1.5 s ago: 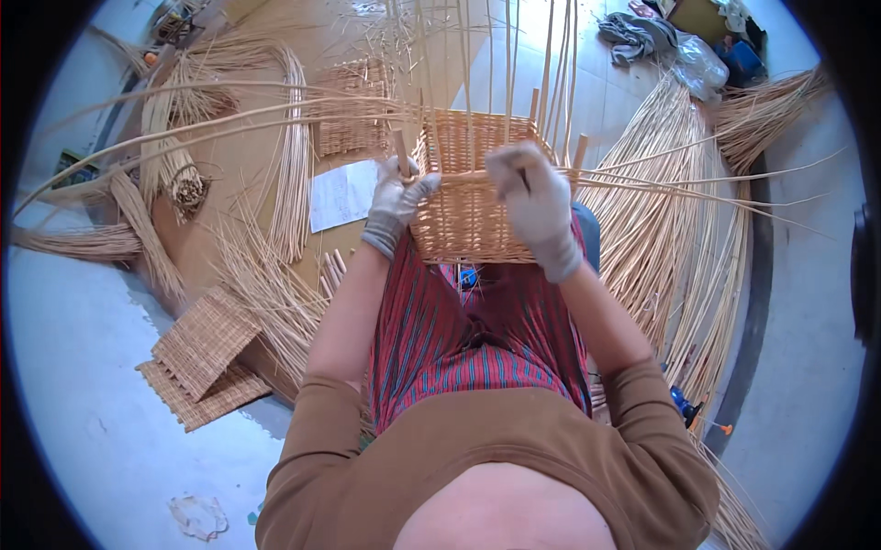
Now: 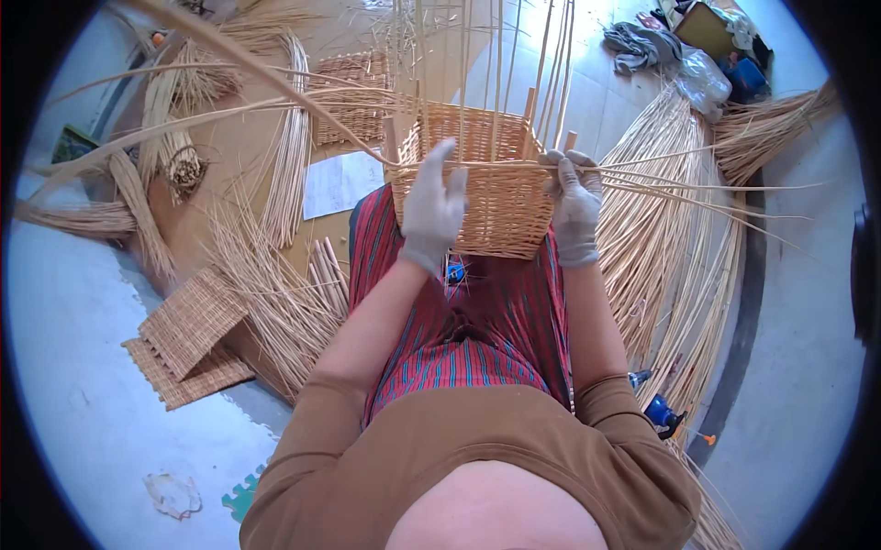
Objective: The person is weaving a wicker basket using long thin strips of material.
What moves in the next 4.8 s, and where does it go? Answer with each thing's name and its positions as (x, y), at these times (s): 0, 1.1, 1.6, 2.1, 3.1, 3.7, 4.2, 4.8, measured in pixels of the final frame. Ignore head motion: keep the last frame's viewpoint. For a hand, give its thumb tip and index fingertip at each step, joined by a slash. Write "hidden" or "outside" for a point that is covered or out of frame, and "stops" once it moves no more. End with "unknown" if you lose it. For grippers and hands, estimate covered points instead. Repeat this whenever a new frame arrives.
left hand: (460, 170)/(453, 163) (486, 118)/(460, 101) (534, 156)/(519, 148) (530, 180)/(550, 145) (409, 178)/(386, 149) (392, 175)/(393, 168) (379, 169)/(385, 162) (398, 145)/(395, 140)
right hand: (564, 159)/(567, 153) (598, 158)/(602, 156) (611, 85)/(618, 61) (529, 172)/(525, 125) (496, 144)/(512, 106) (329, 192)/(335, 189) (284, 187)/(287, 183) (312, 98)/(298, 95)

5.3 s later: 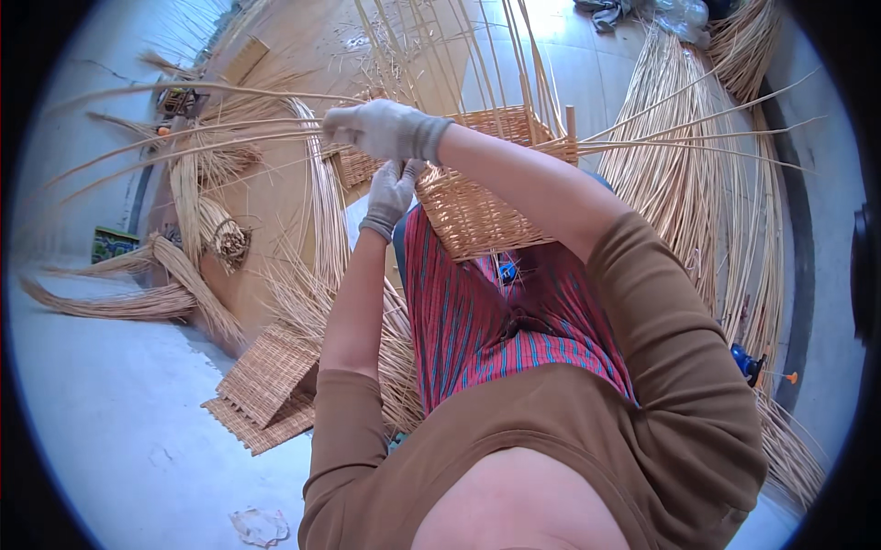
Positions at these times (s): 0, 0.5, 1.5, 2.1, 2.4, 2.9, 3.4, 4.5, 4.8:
wicker basket: (496, 181) (492, 184) (493, 177) (499, 179) (491, 181) (486, 178) (481, 178) (501, 169) (530, 127)
left hand: (419, 158)/(419, 164) (414, 152)/(425, 156) (452, 156)/(445, 171) (460, 120)/(444, 118) (502, 131)/(494, 140) (518, 147)/(510, 122) (531, 149)/(509, 135) (564, 102)/(543, 98) (576, 51)/(562, 45)
right hand: (339, 135)/(323, 127) (526, 130)/(526, 128) (495, 98)/(487, 78) (586, 122)/(588, 114) (507, 58)/(504, 34) (613, 125)/(605, 114) (589, 159)/(577, 145) (580, 51)/(572, 50) (638, 71)/(631, 72)

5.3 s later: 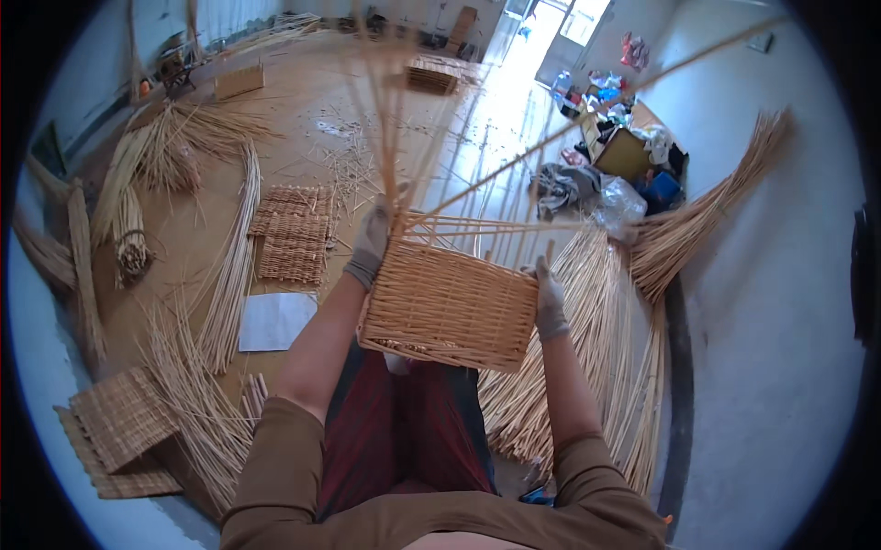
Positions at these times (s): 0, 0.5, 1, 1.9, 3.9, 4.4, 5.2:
wicker basket: (452, 300) (427, 314) (427, 306) (406, 348) (409, 344) (409, 339) (407, 348)
left hand: (394, 211)/(402, 206) (352, 222)/(368, 228) (354, 222)/(366, 226) (314, 285)/(331, 289) (381, 332)/(376, 330) (378, 329)/(373, 329) (372, 322)/(372, 326)
right hand: (541, 258)/(526, 272) (521, 261)/(490, 268) (519, 251)/(495, 257) (484, 332)/(474, 327) (412, 334)/(412, 325) (327, 220)/(345, 213) (462, 313)/(469, 297)

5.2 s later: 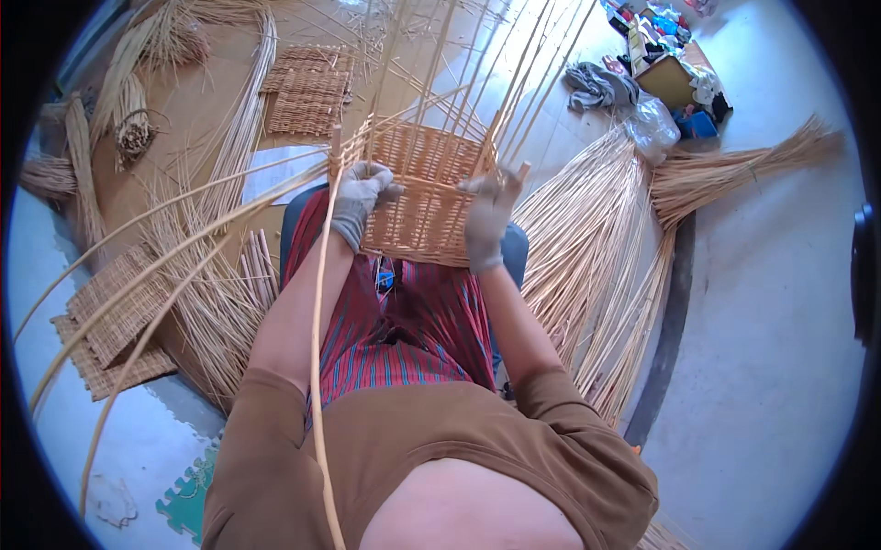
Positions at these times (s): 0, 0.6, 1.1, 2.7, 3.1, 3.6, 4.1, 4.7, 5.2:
left hand: (386, 167)/(386, 171) (436, 166)/(425, 163) (454, 179)/(435, 186) (333, 190)/(334, 153) (309, 212)/(317, 204) (381, 186)/(364, 146) (382, 170)/(360, 151) (363, 170)/(357, 164) (425, 169)/(415, 185)
right hand: (487, 164)/(497, 148) (520, 206)/(523, 202) (497, 221)/(516, 200) (326, 342)/(345, 327) (492, 170)/(466, 183) (469, 179)/(471, 174) (400, 83)/(410, 50) (446, 182)/(444, 176) (478, 122)/(496, 96)

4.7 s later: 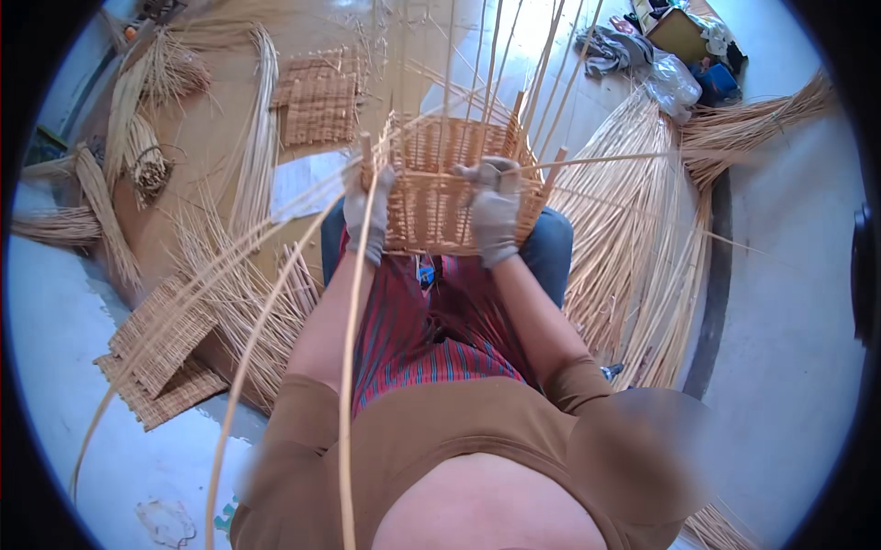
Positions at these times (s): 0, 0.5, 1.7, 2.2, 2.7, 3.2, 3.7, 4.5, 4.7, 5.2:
left hand: (387, 173)/(380, 167) (451, 163)/(443, 180) (513, 172)/(505, 178) (364, 185)/(361, 173) (361, 225)/(362, 214) (424, 158)/(420, 162) (435, 158)/(421, 167) (492, 156)/(472, 162) (499, 137)/(473, 131) (345, 203)/(343, 186)
right hand: (474, 175)/(471, 169) (496, 109)/(510, 79) (611, 153)/(623, 137) (371, 275)/(355, 260) (472, 132)/(477, 116) (456, 92)/(461, 59) (546, 181)/(533, 176) (599, 168)/(602, 154) (595, 181)/(585, 175) (381, 265)/(371, 252)

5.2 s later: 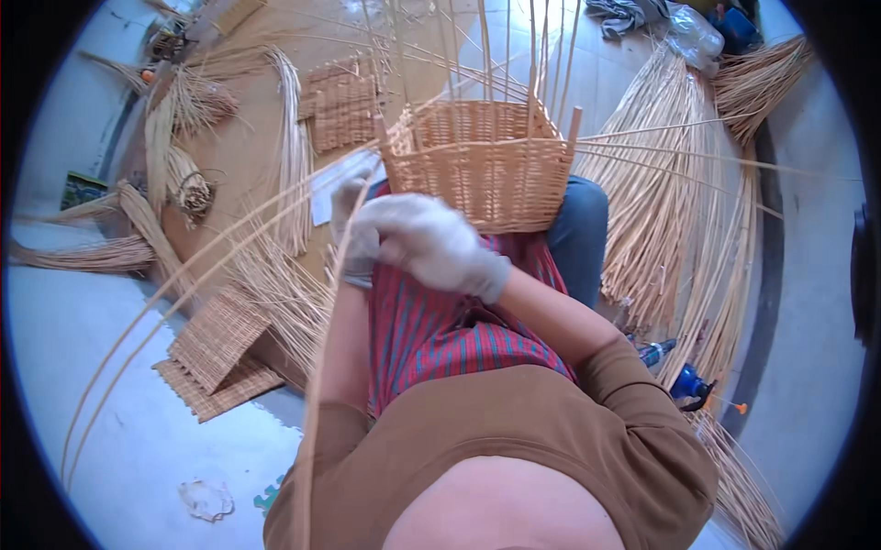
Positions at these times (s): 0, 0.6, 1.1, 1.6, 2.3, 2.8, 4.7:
wicker basket: (476, 168) (467, 162) (466, 165) (472, 163) (470, 167) (468, 166) (455, 170)
left hand: (363, 195)/(359, 180) (341, 122)/(373, 112) (421, 162)/(398, 142) (417, 151)/(395, 143) (392, 157)/(362, 142) (462, 132)/(458, 146) (543, 157)/(545, 121)
right hand: (393, 247)/(381, 235) (499, 132)/(484, 129) (499, 134)/(501, 125) (428, 109)/(423, 97) (534, 130)/(542, 120) (480, 63)/(483, 25) (554, 131)/(550, 107)

